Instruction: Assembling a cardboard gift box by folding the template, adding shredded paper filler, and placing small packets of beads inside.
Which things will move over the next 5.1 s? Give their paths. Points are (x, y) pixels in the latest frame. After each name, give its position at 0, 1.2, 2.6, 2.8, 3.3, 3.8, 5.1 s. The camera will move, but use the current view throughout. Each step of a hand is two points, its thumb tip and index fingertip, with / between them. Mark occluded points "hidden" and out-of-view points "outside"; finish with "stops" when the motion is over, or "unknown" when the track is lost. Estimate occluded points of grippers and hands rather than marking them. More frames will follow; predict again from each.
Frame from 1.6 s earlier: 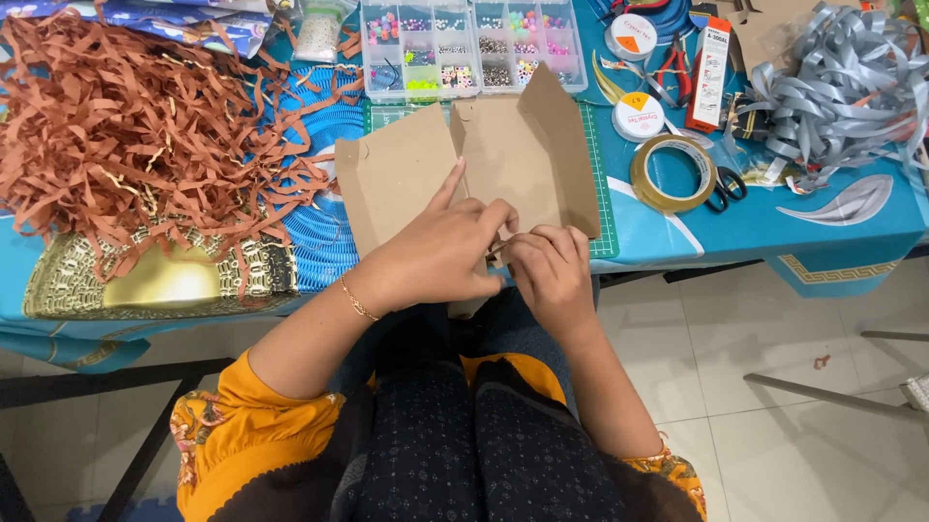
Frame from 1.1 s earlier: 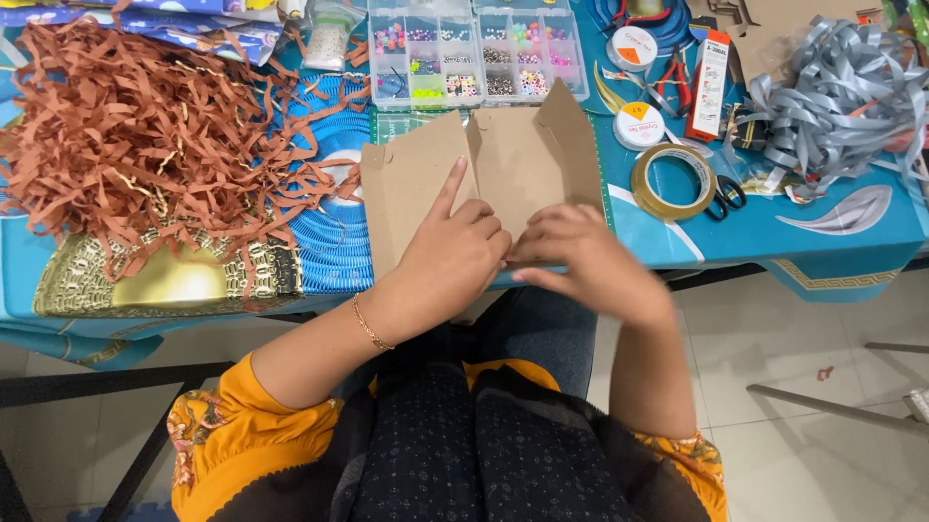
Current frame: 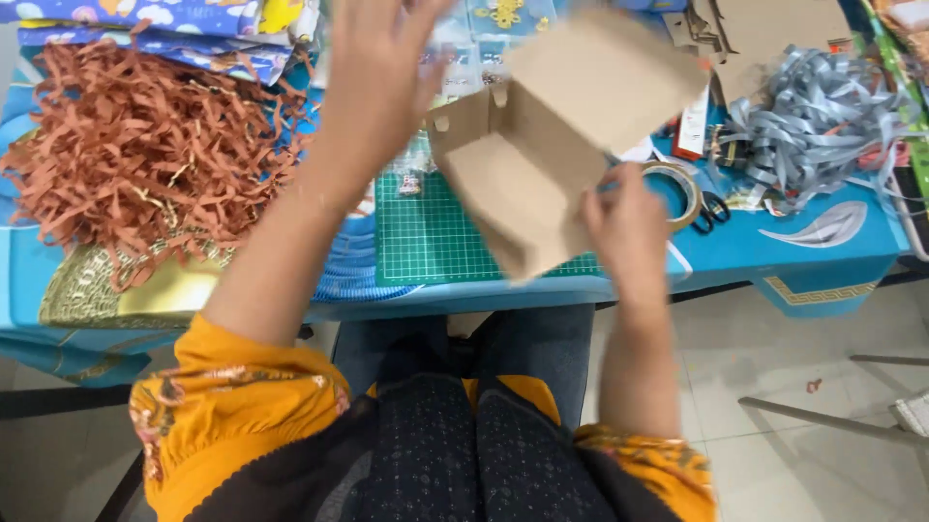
brown cardboard gift box: (552, 152) (533, 161) (538, 161) (538, 162) (535, 161) (543, 157) (517, 166)
right hand: (595, 190)/(608, 180) (476, 249)/(469, 248) (474, 232)/(474, 246) (477, 231)/(477, 244) (483, 235)/(484, 218) (574, 239)/(572, 222) (545, 242)/(537, 254)

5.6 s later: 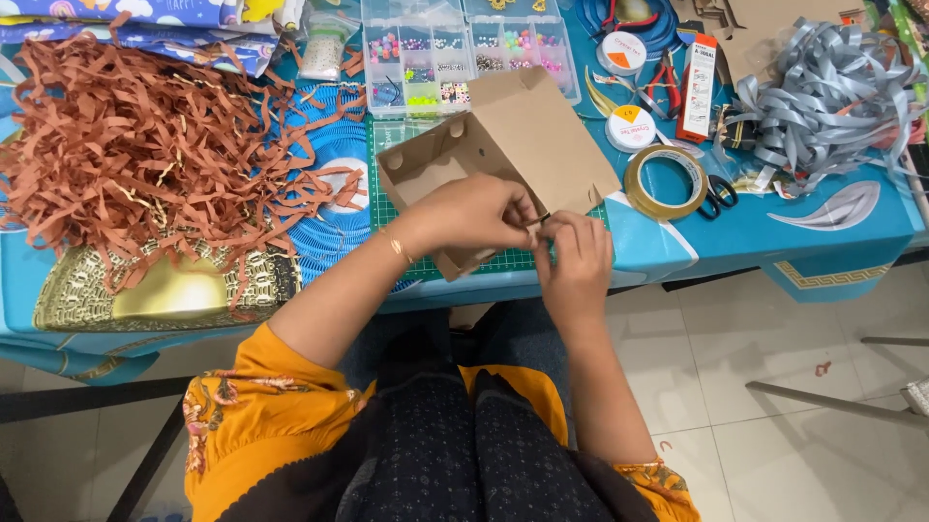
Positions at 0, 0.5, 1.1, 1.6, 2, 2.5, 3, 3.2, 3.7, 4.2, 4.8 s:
brown cardboard gift box: (496, 162) (504, 169) (517, 161) (535, 164) (527, 182) (482, 189) (489, 189) (490, 188) (493, 184) (495, 183) (501, 191)
left hand: (537, 236)/(526, 225) (508, 167)/(502, 153) (436, 165)/(398, 98) (452, 218)/(458, 188) (410, 216)/(416, 210) (410, 253)/(400, 259) (411, 250)/(406, 257) (411, 251)/(407, 259) (424, 279)/(422, 258) (425, 251)/(416, 245) (424, 254)/(413, 219)
right hand: (540, 229)/(542, 231) (556, 228)/(544, 223) (573, 146)/(561, 140) (460, 235)/(465, 204) (462, 232)/(447, 231) (426, 273)/(425, 289) (427, 271)/(425, 276) (430, 267)/(428, 277) (433, 257)/(431, 257) (438, 253)/(436, 247) (448, 273)/(451, 276)

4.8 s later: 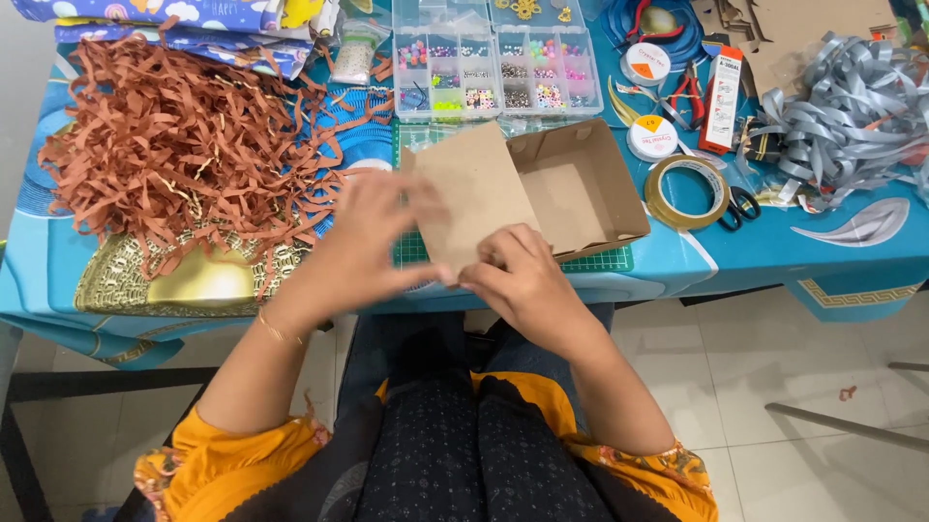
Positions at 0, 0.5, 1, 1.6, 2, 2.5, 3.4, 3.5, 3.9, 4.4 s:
brown cardboard gift box: (523, 196) (545, 205) (506, 195) (483, 190) (487, 187) (489, 181) (483, 174) (483, 174) (482, 177) (500, 140)
left hand: (444, 255)/(436, 221) (418, 181)/(429, 134) (516, 294)/(522, 296) (532, 270)/(533, 279) (550, 273)/(535, 289) (555, 267)/(542, 278) (557, 253)/(550, 260) (555, 254)/(550, 260) (557, 264)/(553, 261) (381, 116)/(384, 95)
right hand: (467, 274)/(470, 277) (558, 328)/(586, 290) (687, 181)/(649, 182) (575, 251)/(581, 233) (573, 241)/(582, 247) (570, 253)/(573, 258) (571, 256)/(573, 256) (565, 268)/(573, 255) (575, 265)/(576, 259) (622, 176)/(621, 180)

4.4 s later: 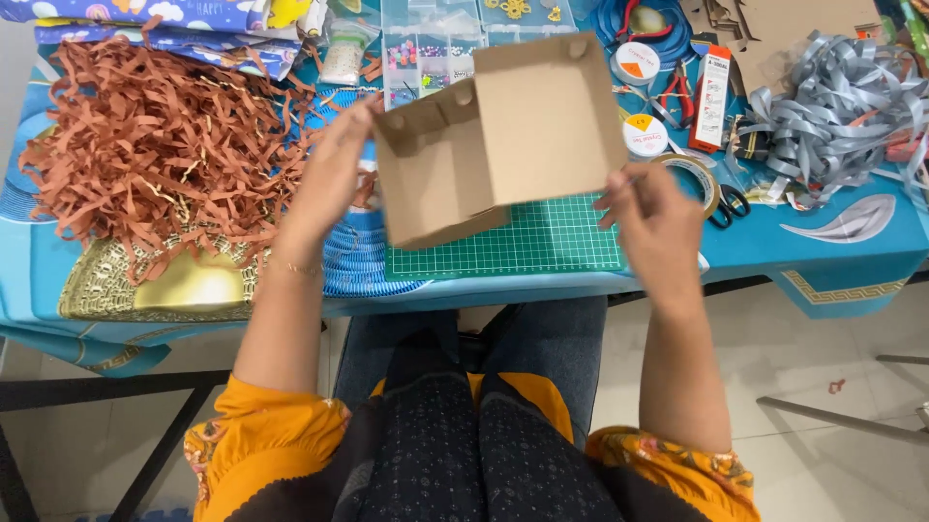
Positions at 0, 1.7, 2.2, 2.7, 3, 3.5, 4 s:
brown cardboard gift box: (493, 142) (507, 162) stops
handful of rust-brown shredded paper: hidden hidden hidden (560, 86) (485, 175) (486, 195) (499, 229)
left hand: (373, 118)/(376, 97) (229, 142)/(194, 91) (223, 110)/(153, 42) (579, 163)/(548, 69) (502, 208)/(460, 135) (363, 170)/(363, 99) (504, 260)/(494, 236)

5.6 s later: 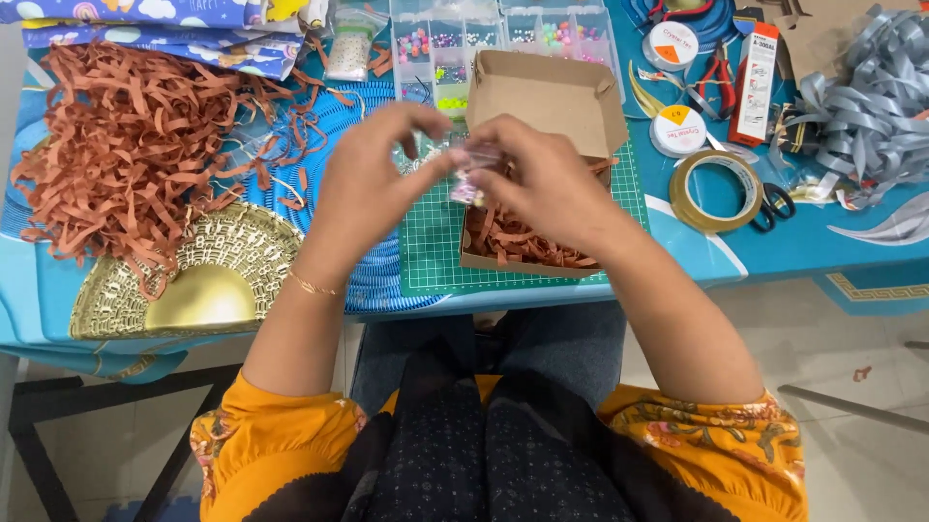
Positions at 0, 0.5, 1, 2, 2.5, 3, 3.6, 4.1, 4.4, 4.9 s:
brown cardboard gift box: (544, 157) (544, 157) (544, 157) (544, 157) (535, 164) (377, 165) (390, 165) stops
packet of pink and white beads: (467, 180) (502, 219) (495, 232) (495, 232) (495, 232) (495, 232) (495, 232) (434, 227) (403, 224) hidden
packet of white pearl beads: (428, 156) (428, 156) (499, 185) (514, 197) (545, 246) (422, 252) stops
packet of metallic multicolored beads: hidden (467, 146) (467, 146) (467, 146) (467, 146) (467, 146) (477, 154) (486, 161) (491, 165) (412, 219)
left hand: (453, 155)/(443, 128) (398, 150)/(386, 142) (465, 174)/(464, 152) (511, 221)/(508, 134) (479, 169)/(466, 149) (317, 191)/(324, 173) (328, 175)/(312, 145) (400, 222)/(405, 202) (396, 208)/(391, 183) (391, 222)/(389, 214)
right hand: (480, 184)/(471, 151) (518, 211)/(516, 186) (528, 176)/(522, 171) (519, 196)/(513, 184) (562, 231)/(568, 231) (529, 170)/(516, 155) (484, 171)/(484, 152) (484, 174)/(482, 148) (504, 142)/(499, 123) (431, 173)/(422, 160)

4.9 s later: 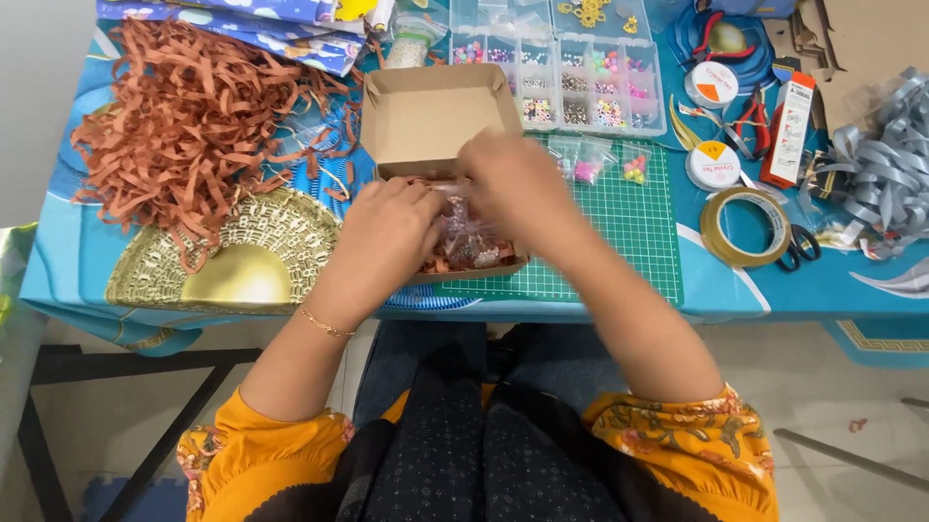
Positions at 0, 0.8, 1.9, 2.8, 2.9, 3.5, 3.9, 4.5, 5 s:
packet of white letter beads: hidden hidden (535, 166) (422, 182) (421, 189) (419, 213) (417, 230) hidden hidden
packet of bright pink beads: (588, 164) (588, 164) (588, 164) (588, 164) (588, 164) (579, 174) (586, 174) (478, 218) (452, 222)
left hand: (436, 221)/(435, 213) (450, 249)/(438, 207) (466, 218)/(469, 199) (400, 178)/(416, 168) (396, 183)/(405, 175) (437, 224)/(429, 213) (411, 197)/(425, 177) (453, 231)/(457, 220) (418, 204)/(442, 190)
right hand: (479, 178)/(471, 165) (540, 187)/(535, 177) (554, 187)/(544, 178) (453, 182)/(455, 179) (428, 191)/(429, 187) (581, 184)/(602, 161) (586, 187)/(598, 166) (488, 190)/(483, 148) (575, 179)/(570, 173)

